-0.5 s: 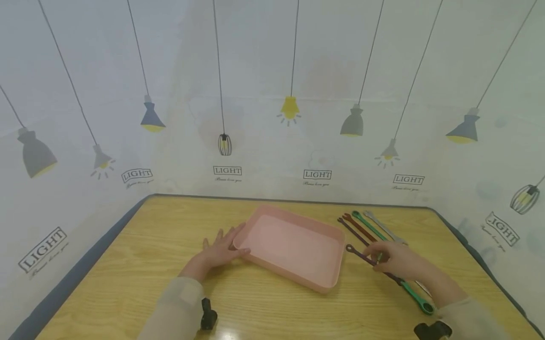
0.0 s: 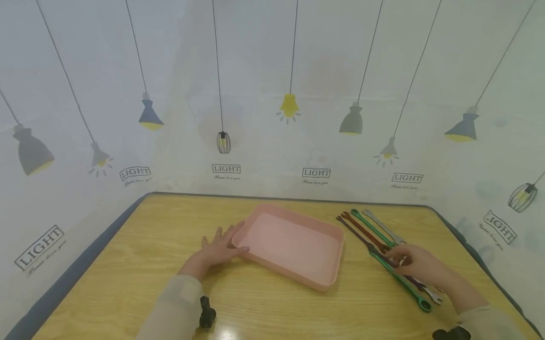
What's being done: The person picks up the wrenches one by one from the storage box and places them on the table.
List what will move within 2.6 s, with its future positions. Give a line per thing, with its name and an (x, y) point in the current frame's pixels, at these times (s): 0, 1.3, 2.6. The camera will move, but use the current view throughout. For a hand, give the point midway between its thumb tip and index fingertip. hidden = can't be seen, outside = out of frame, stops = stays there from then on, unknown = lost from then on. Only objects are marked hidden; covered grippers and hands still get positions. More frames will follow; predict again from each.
purple wrench: (398, 269) (433, 269) hidden
right hand: (383, 260) (419, 260) unknown

